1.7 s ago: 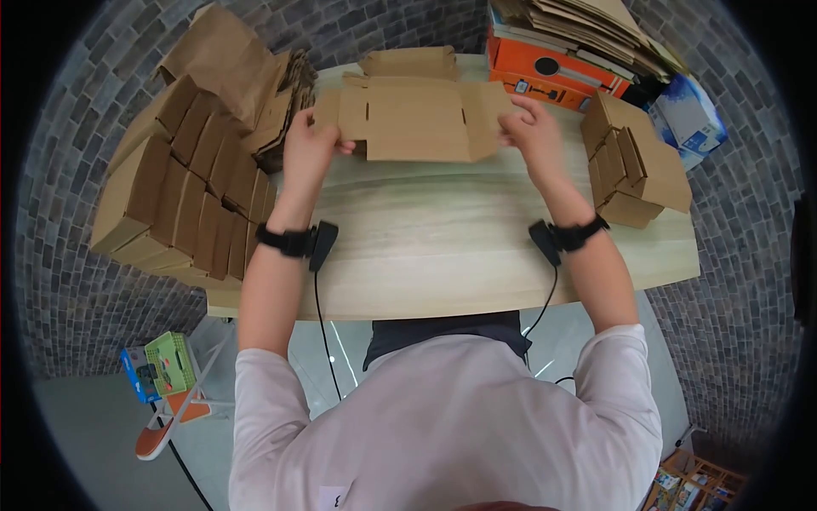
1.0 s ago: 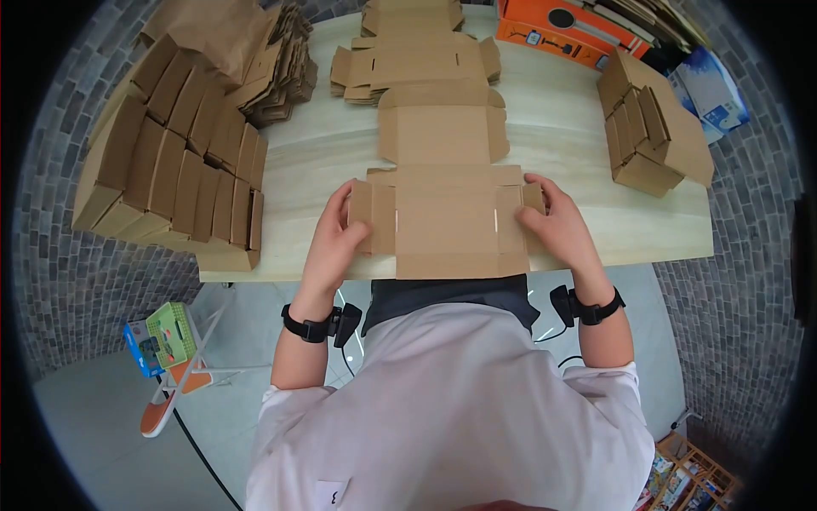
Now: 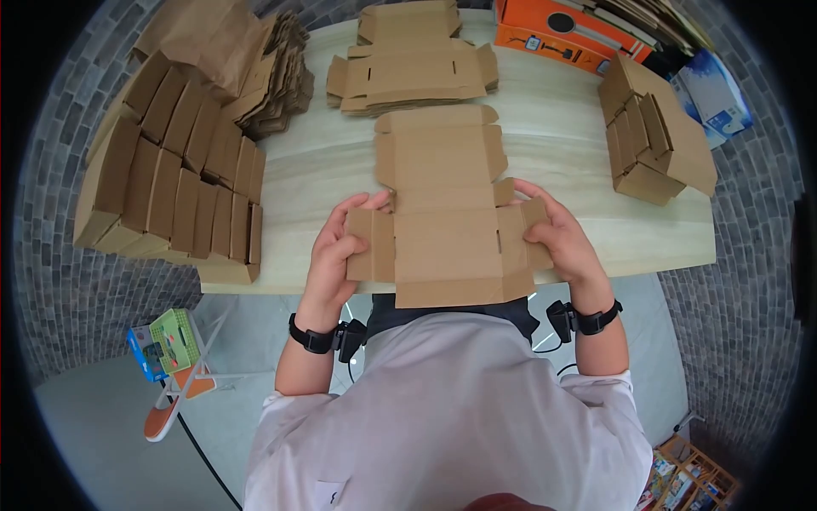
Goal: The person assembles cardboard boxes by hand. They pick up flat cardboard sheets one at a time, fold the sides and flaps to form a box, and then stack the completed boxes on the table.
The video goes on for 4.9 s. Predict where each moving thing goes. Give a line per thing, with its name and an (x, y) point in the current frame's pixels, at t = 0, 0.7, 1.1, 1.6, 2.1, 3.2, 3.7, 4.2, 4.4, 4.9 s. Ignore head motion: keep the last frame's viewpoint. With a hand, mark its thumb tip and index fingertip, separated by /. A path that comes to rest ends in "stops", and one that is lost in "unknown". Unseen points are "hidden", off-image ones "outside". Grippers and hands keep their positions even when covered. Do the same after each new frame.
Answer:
brown cardboard mailer box: (444, 217) (444, 214) (449, 216) (451, 217) (455, 225) (456, 236) (456, 235) (454, 237) (459, 244) (460, 258)
left hand: (364, 241)/(371, 197) (375, 224)/(373, 195) (389, 219)/(390, 199) (409, 222)/(399, 193) (406, 231)/(399, 195) (405, 233)/(405, 208) (404, 238)/(412, 221) (401, 250)/(416, 223) (402, 247)/(424, 219) (425, 249)/(426, 220)
right hand: (530, 237)/(510, 185) (515, 239)/(498, 203) (510, 238)/(496, 205) (506, 235)/(497, 201) (535, 219)/(520, 203) (510, 316)/(516, 237) (502, 292)/(512, 230) (507, 260)/(517, 230) (517, 249)/(527, 204) (507, 256)/(500, 220)

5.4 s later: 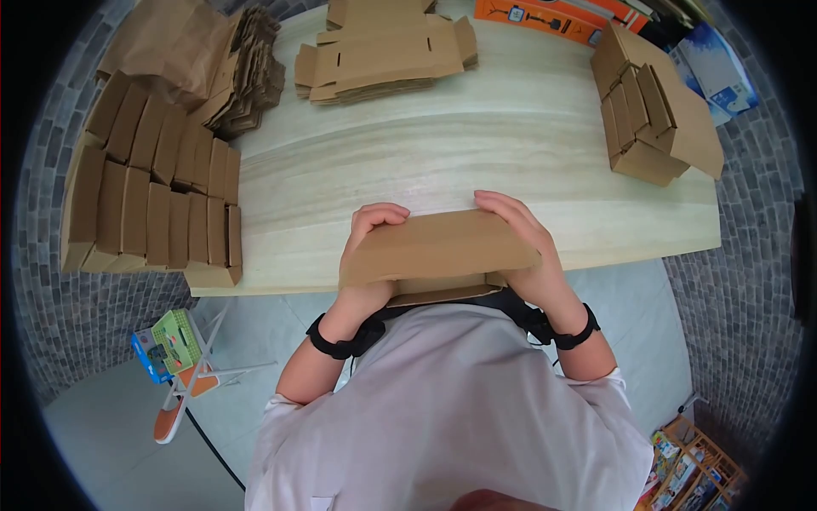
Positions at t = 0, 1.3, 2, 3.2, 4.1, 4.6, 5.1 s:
brown cardboard mailer box: (440, 252) (437, 251) (441, 251) (437, 266) (436, 221) (427, 234) (425, 238)
left hand: (405, 245)/(400, 220) (400, 237)/(392, 218) (406, 261)/(397, 213) (366, 271)/(397, 241) (380, 239)/(367, 190) (371, 239)/(352, 182) (372, 249)/(347, 187)
right hand: (493, 247)/(480, 203) (489, 248)/(498, 224) (495, 245)/(493, 214) (497, 278)/(478, 238) (493, 242)/(506, 186) (492, 252)/(497, 186) (518, 249)/(489, 188)

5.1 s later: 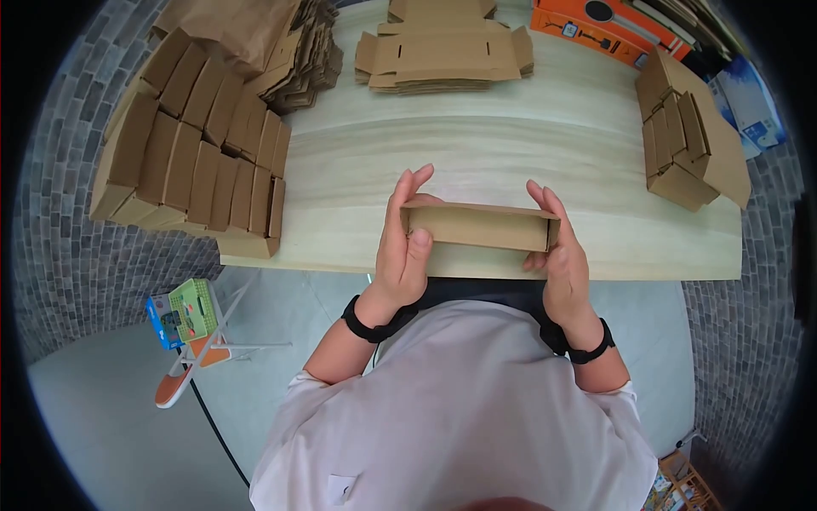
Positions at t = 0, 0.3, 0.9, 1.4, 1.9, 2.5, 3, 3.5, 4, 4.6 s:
brown cardboard mailer box: (480, 227) (479, 225) (478, 222) (479, 225) (488, 202) (544, 180) (750, 108) (706, 75) (696, 77) (696, 77)
left hand: (427, 232)/(407, 171) (425, 237)/(406, 169) (430, 241)/(424, 203) (423, 236)/(427, 200) (439, 236)/(430, 198) (467, 253)/(468, 186) (740, 97)/(733, 85) (699, 74)/(691, 61) (664, 67)/(657, 51) outside
right hand: (566, 247)/(540, 190) (562, 234)/(538, 189) (557, 234)/(535, 196) (546, 241)/(537, 215) (534, 251)/(535, 214) (597, 264)/(620, 214) unknown

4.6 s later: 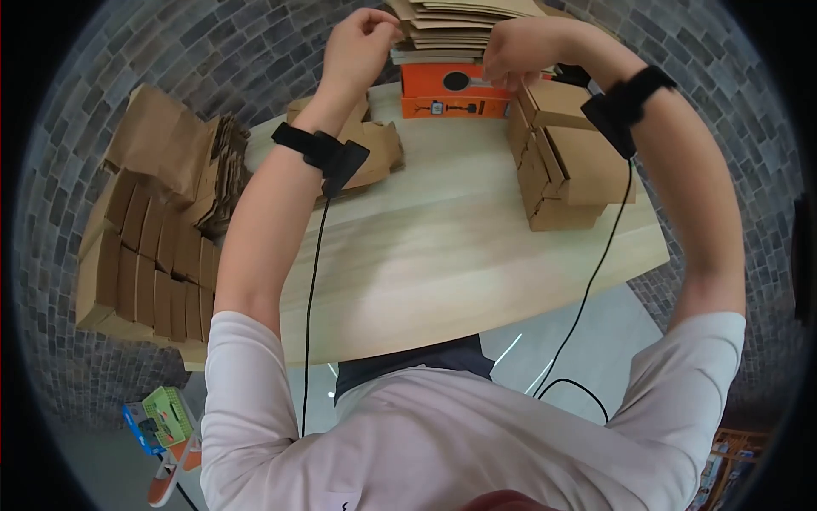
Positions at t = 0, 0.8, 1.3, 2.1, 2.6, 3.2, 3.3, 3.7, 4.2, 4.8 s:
brown cardboard mailer box: (363, 149) (363, 149) (363, 149) (328, 152) (325, 154) (320, 141) (317, 135) (325, 148) (315, 165) (356, 311)
left hand: (387, 25)/(393, 22) (368, 2)/(373, 6) (359, 29)/(360, 27) (274, 174)/(261, 165) (279, 177)/(273, 171) (260, 160)/(255, 165) (252, 151)/(247, 158) (267, 173)/(268, 174) (253, 200)/(259, 194) (294, 347)/(291, 333)
right hand: (490, 73)/(497, 79) (458, 43)/(460, 52) (440, 65)/(453, 64) (394, 147)/(405, 136) (385, 153)/(392, 134) (388, 129)/(399, 127) (388, 120)/(398, 123) (389, 147)/(399, 136) (387, 153)/(402, 146) (426, 305)/(426, 286)

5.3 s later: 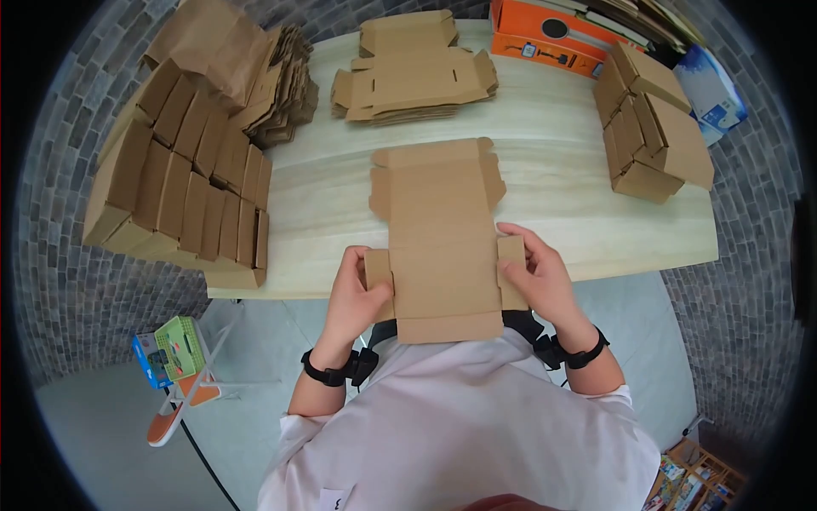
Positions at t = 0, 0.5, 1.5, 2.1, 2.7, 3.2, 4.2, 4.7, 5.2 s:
brown cardboard mailer box: (442, 245) (438, 234) (441, 255) (441, 252) (446, 252) (445, 248) (445, 243) (451, 251) (455, 264)
left hand: (383, 282)/(375, 250) (384, 275)/(375, 218) (385, 253)/(391, 208) (388, 246)/(393, 211) (374, 240)/(388, 215) (382, 245)/(391, 208) (403, 248)/(392, 207) (417, 297)/(419, 240) (419, 293)/(407, 246)
right hand: (502, 265)/(500, 229) (501, 256)/(490, 209) (492, 248)/(489, 188) (491, 253)/(489, 187) (487, 246)/(497, 216) (492, 227)/(489, 178) (488, 249)/(495, 193) (490, 278)/(484, 214) (502, 270)/(497, 228)

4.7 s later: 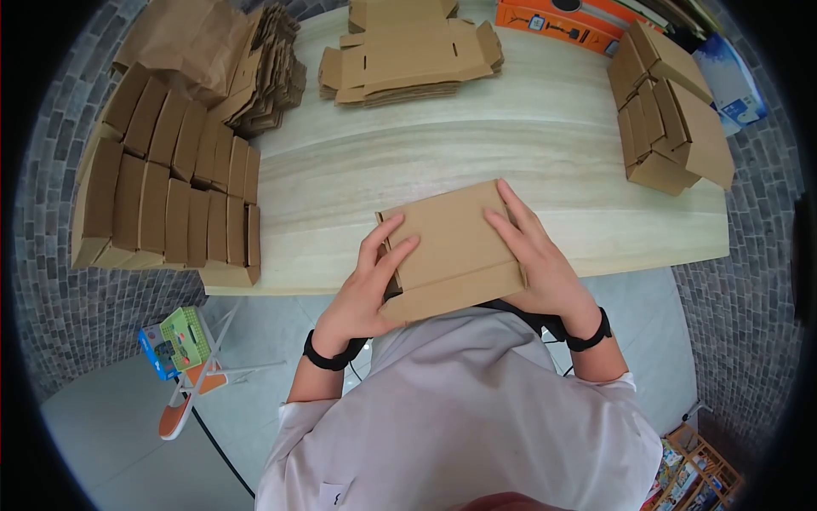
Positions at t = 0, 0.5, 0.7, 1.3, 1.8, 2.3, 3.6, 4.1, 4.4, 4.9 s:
brown cardboard mailer box: (452, 248) (457, 263) (437, 232) (437, 238) (436, 238) (439, 238) (436, 237) (433, 241) (443, 216) (477, 196)
left hand: (416, 295)/(416, 238) (417, 294)/(404, 245) (379, 251)/(377, 210) (376, 244)/(350, 196) (383, 247)/(354, 191) (380, 266)/(376, 217) (360, 267)/(380, 238) (390, 254)/(375, 212) (393, 265)/(391, 232) (409, 278)/(397, 215)
right hand: (494, 276)/(488, 209) (507, 269)/(503, 226) (498, 252)/(505, 205) (500, 241)/(501, 193) (503, 240)/(496, 197) (505, 241)/(495, 202) (508, 243)/(497, 220) (503, 246)/(496, 217) (508, 256)/(488, 227) (541, 252)/(553, 192)

